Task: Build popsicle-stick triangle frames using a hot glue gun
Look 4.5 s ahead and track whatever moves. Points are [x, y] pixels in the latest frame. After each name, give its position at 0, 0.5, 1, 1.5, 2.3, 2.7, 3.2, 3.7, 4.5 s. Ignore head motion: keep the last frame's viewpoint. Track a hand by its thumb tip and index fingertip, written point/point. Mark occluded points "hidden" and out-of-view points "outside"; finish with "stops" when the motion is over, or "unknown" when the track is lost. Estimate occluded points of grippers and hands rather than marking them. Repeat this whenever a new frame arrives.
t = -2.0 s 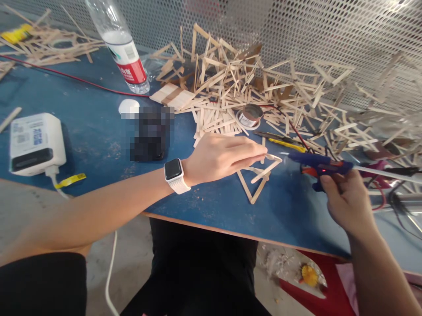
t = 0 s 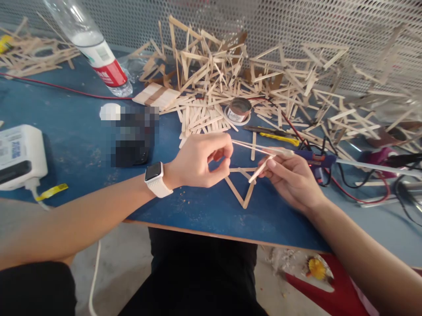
popsicle-stick triangle: [260, 157] [262, 158] [259, 163] [264, 164] [257, 170] [255, 167] stops
left hand: [226, 161]/[224, 165] [238, 175]/[246, 169] [239, 174]/[238, 172] [239, 173]/[236, 174] [234, 172]/[231, 173] [237, 174]/[241, 171] [234, 154]/[244, 146] [245, 168]/[255, 170] [231, 173]/[241, 164]
right hand: [267, 161]/[262, 153] [272, 160]/[268, 151] [276, 162]/[270, 151] [282, 168]/[282, 154] [269, 175]/[278, 163] stops

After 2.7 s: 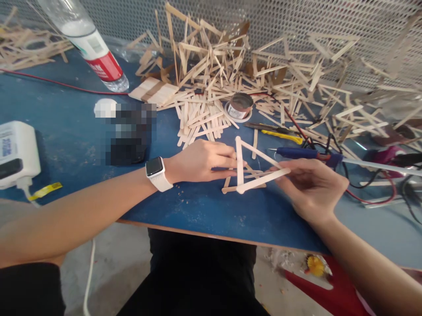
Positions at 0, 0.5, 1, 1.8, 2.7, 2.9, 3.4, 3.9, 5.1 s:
left hand: [237, 174]/[242, 171] [234, 153]/[245, 145] [245, 167]/[256, 170] [231, 173]/[241, 164] [234, 172]/[260, 162] [237, 174]/[252, 167] [240, 174]/[237, 172] [238, 171]/[232, 171] [248, 181]/[250, 181]

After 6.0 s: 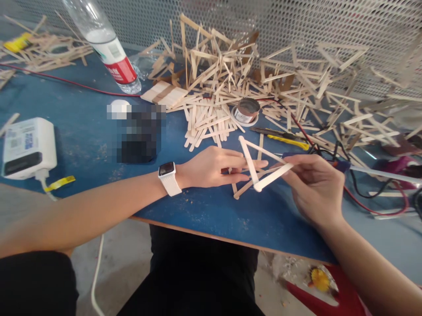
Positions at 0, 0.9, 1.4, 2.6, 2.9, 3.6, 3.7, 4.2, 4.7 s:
popsicle-stick triangle: [264, 164] [253, 151] [251, 149] [255, 158] stops
popsicle-stick triangle with upright sticks: [246, 177] [241, 169] stops
left hand: [250, 178]/[265, 172] [244, 161]/[249, 166] [247, 165]/[246, 165] [246, 163]/[241, 166] [240, 166]/[237, 168] [234, 179]/[229, 187] [235, 180]/[228, 188] [230, 180]/[227, 190] [226, 177]/[226, 186]
right hand: [276, 171]/[284, 162] [268, 160]/[277, 145] [264, 156]/[267, 147] [255, 167]/[263, 162] [258, 164]/[263, 161] [259, 168]/[265, 161] stops

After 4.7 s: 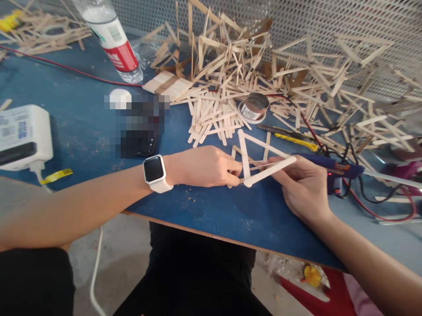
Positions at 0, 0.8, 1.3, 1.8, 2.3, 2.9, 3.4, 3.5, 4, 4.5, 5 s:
left hand: [230, 176]/[230, 185] [220, 186]/[232, 187] [219, 188]/[233, 189] [220, 188]/[230, 188] [219, 186]/[233, 188] [220, 190]/[235, 188] [215, 181]/[232, 183] [213, 177]/[233, 179] [218, 178]/[238, 186] [215, 186]/[233, 187] [215, 191]/[234, 189]

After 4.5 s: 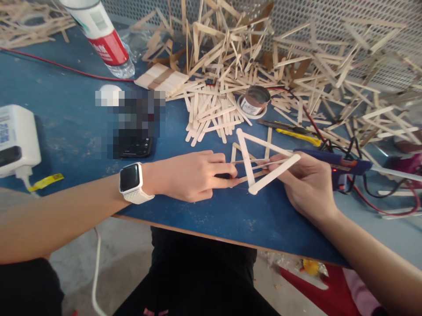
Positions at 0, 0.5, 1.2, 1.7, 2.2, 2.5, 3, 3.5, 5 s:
popsicle-stick triangle: [264, 160] [264, 161] [264, 161] [264, 161] [264, 160] [264, 161] [265, 164] [271, 182] [288, 185]
left hand: [216, 186]/[235, 187] [216, 191]/[235, 188] [210, 191]/[234, 190] [212, 192]/[235, 187] [211, 190]/[232, 188] [211, 190]/[233, 188] [212, 191]/[233, 189] [210, 192]/[234, 191] [213, 187]/[232, 191]
right hand: [270, 169]/[272, 160] [270, 170]/[272, 161] [269, 170]/[271, 161] [268, 170]/[271, 161] [269, 170]/[272, 161] [269, 170]/[271, 161] [269, 172]/[271, 163] [272, 170]/[271, 166] [278, 252]/[283, 256]

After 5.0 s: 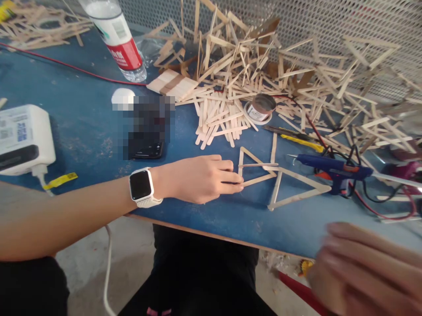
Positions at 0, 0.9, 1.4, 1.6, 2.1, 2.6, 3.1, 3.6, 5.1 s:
left hand: [223, 188]/[240, 192] [229, 177]/[244, 181] [231, 181]/[242, 183] [229, 181]/[241, 183] [230, 183]/[237, 184] [238, 180]/[241, 183] [235, 172]/[233, 174] [250, 183]/[250, 187] [253, 177]/[248, 184]
right hand: [288, 250]/[298, 250] [239, 201]/[241, 186] [240, 201]/[240, 188] [239, 201]/[241, 188] [240, 202]/[241, 188] [239, 203]/[241, 188] [239, 204]/[240, 188] [253, 198]/[254, 195] [290, 135]/[290, 126]

